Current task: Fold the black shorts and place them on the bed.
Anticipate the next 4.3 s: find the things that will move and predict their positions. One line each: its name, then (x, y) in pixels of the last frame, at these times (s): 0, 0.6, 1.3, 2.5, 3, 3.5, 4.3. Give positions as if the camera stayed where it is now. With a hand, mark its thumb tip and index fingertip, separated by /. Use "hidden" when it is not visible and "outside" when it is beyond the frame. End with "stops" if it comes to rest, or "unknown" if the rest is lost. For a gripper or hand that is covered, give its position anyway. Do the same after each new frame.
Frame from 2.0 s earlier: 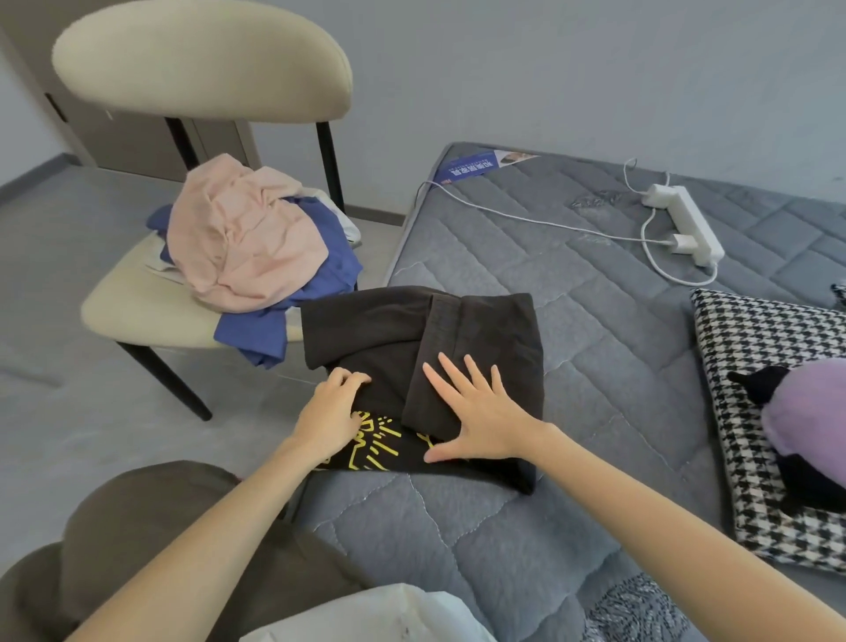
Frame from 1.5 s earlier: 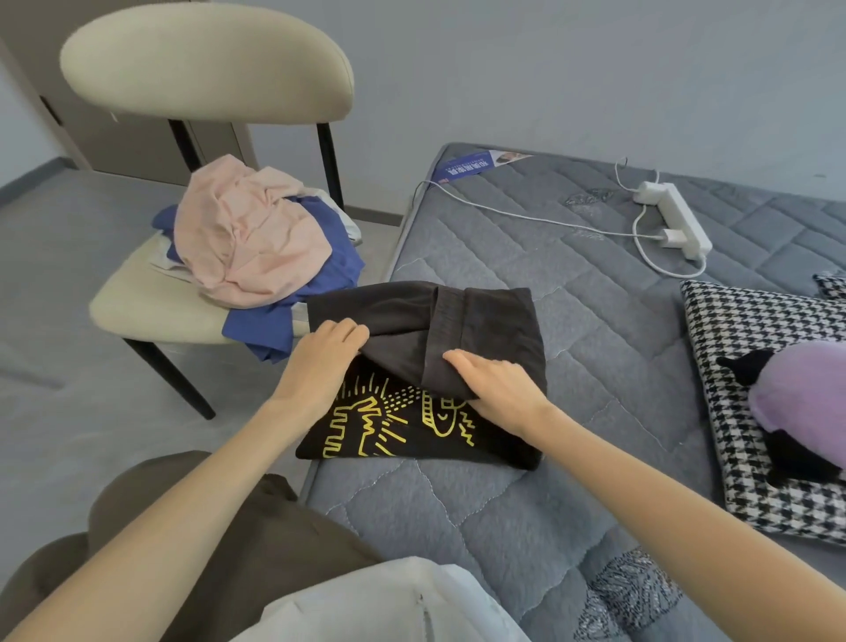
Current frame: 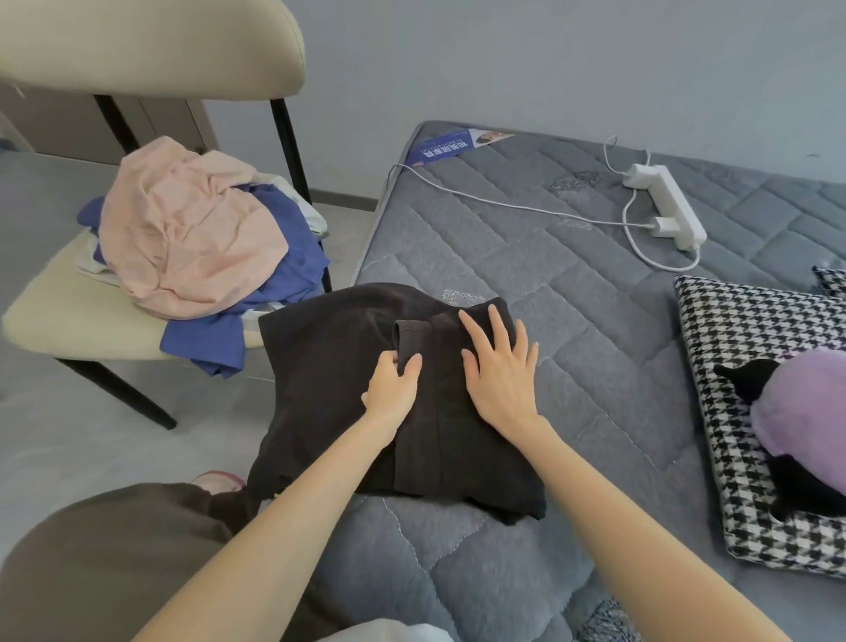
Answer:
black shorts with yellow print: (397, 397) (397, 397) (524, 381) (457, 390) (450, 392) (447, 389) (443, 345)
left hand: (416, 351)/(404, 352) (437, 376)/(437, 341) (521, 406)/(529, 368) (425, 302)/(415, 271) (386, 292)/(390, 296) (434, 313)/(431, 280) (439, 399)/(423, 353)
right hand: (468, 349)/(467, 313) (504, 357)/(526, 359) (626, 329)/(626, 326) (516, 305)/(513, 284) (482, 258)/(481, 275) (458, 313)/(458, 283) (485, 398)/(500, 365)

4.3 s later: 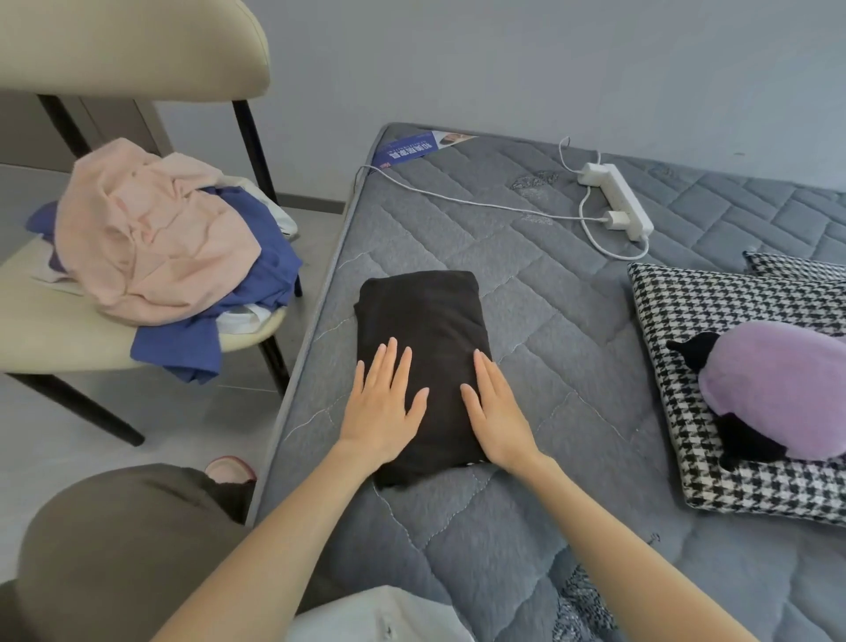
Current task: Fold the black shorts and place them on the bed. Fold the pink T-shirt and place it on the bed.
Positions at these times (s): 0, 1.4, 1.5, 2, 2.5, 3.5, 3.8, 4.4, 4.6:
pink T-shirt: (152, 232) (152, 232) (154, 234) (69, 173) outside outside outside outside outside
left hand: (422, 387)/(403, 344) (30, 279)/(31, 251) (36, 279)/(39, 252) (56, 235)/outside outside unknown
right hand: (465, 383)/(477, 352) (177, 301)/(173, 272) (180, 301)/(182, 284) (43, 106)/(33, 115) outside unknown

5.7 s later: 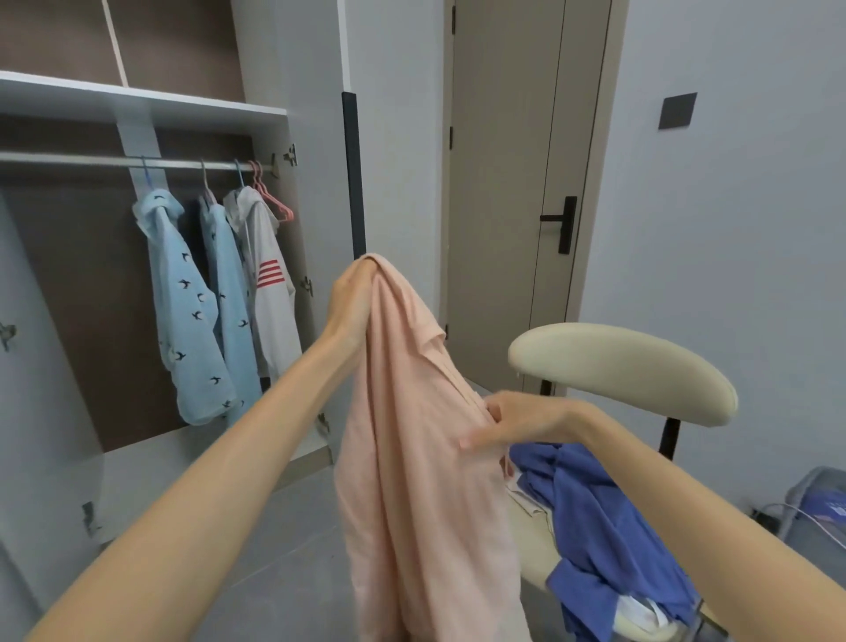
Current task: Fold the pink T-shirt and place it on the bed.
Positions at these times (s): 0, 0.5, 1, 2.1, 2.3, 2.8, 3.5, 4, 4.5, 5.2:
pink T-shirt: (426, 470) (393, 458) (388, 485) (337, 465) (350, 409) (587, 387) outside outside outside outside
left hand: (373, 265)/(385, 276) (236, 294)/(254, 289) (292, 388)/(277, 375) (271, 324)/(277, 342) (299, 283)/(306, 283) (589, 299)/(597, 320) outside outside outside (641, 592)/(640, 587)
right hand: (452, 446)/(460, 445) (481, 372)/(496, 374) (462, 323)/(488, 348) (429, 320)/(419, 330) (458, 276)/(447, 281) (764, 305)/(758, 310) outside outside outside outside

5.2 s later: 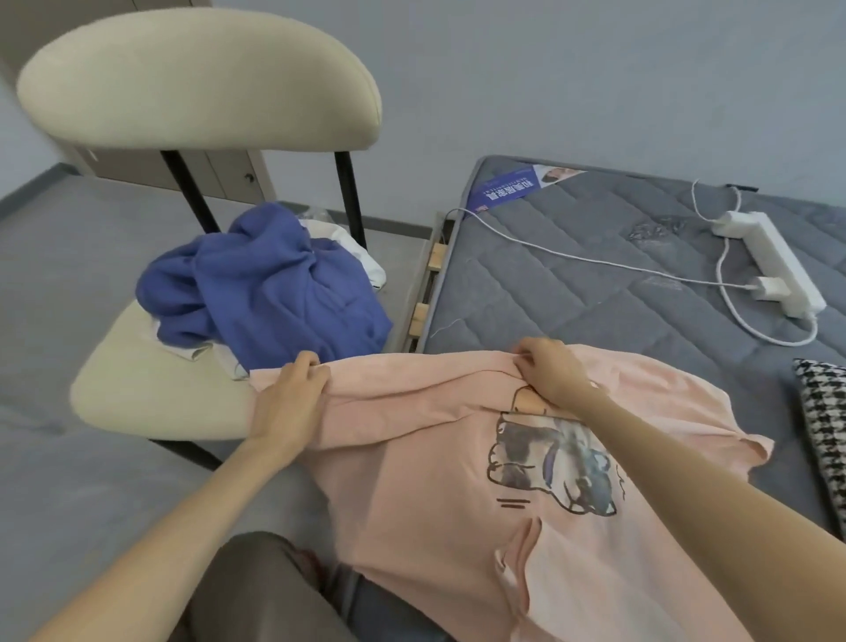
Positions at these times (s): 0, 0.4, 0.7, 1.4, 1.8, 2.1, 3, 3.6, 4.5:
pink T-shirt: (496, 483) (486, 432) (482, 427) (480, 451) (480, 451) (488, 462) (492, 455) (488, 440) (484, 443)
left hand: (319, 388)/(319, 382) (323, 252)/(324, 250) (336, 279)/(332, 267) (473, 421)/(485, 391) (490, 533)/(493, 489) (554, 588)/(524, 617) (558, 539)/(572, 535) (542, 518)/(534, 538) (542, 517)/(529, 527)
right hand: (524, 357)/(514, 357) (549, 278)/(535, 280) (527, 303)/(516, 285) (575, 443)/(550, 432) outside/(558, 579) (599, 632)/(575, 591) (775, 576)/(768, 587) (681, 571)/(707, 624) (662, 499)/(651, 526)

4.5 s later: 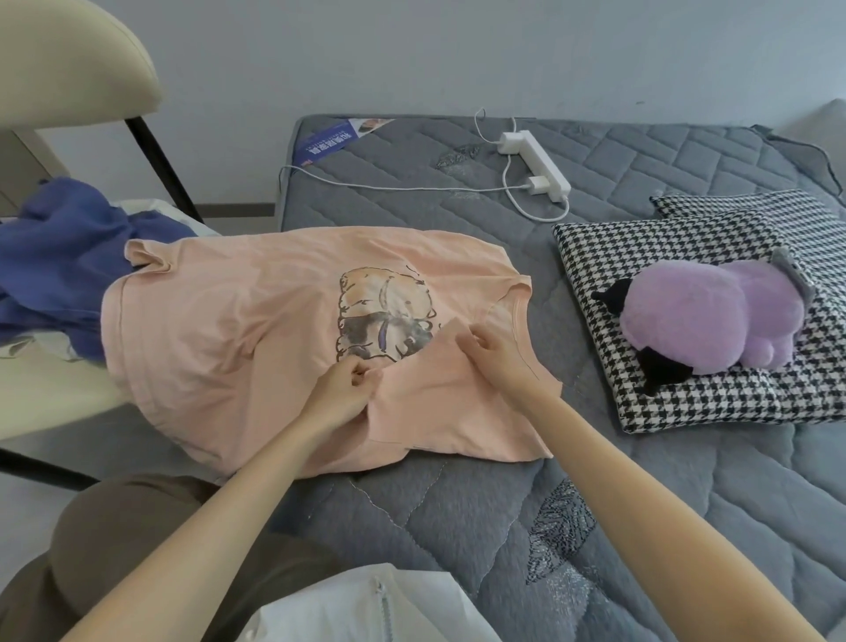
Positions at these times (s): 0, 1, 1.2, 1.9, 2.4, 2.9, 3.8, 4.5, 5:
left hand: (379, 370)/(372, 381) (401, 317)/(395, 280) stops
right hand: (461, 330)/(459, 351) (454, 247)/(467, 228) (457, 250)/(458, 248) (412, 272)/(431, 279) (440, 212)/(442, 210) (431, 173)/(424, 173) (479, 246)/(473, 247) (386, 241)/(377, 242) (447, 261)/(440, 246)

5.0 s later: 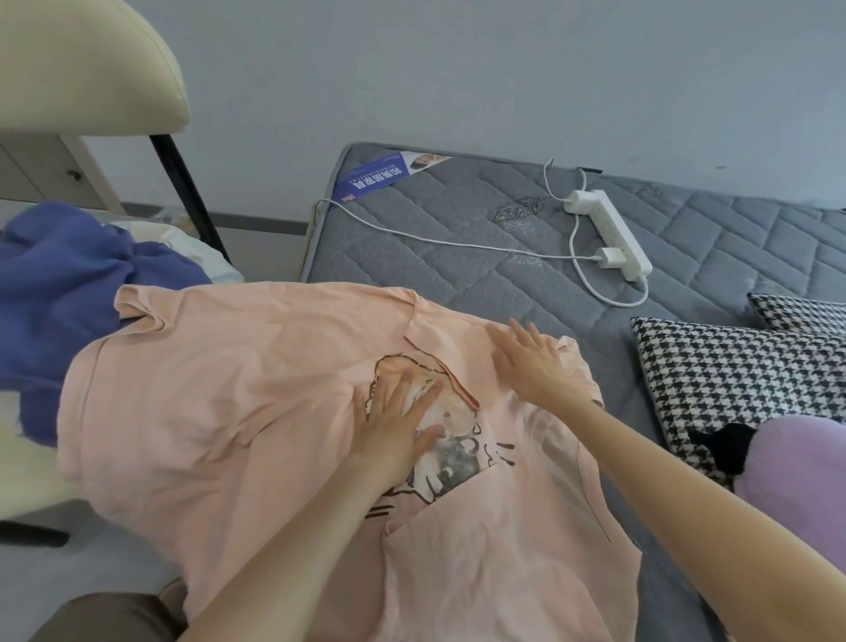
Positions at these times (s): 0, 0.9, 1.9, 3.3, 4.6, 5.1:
pink T-shirt: (357, 443) (350, 486) (307, 452) (441, 493) (419, 485) (408, 458)
left hand: (438, 421)/(438, 375) (194, 441)/(207, 431) (125, 514)/(117, 509) (433, 552)/(436, 490) (280, 425)/(273, 414) (277, 437)/(267, 447)
right hand: (500, 348)/(493, 326) (336, 371)/(318, 356) (143, 327)/(131, 318) (446, 339)/(431, 345) (353, 294)/(344, 285) (319, 285)/(317, 281)

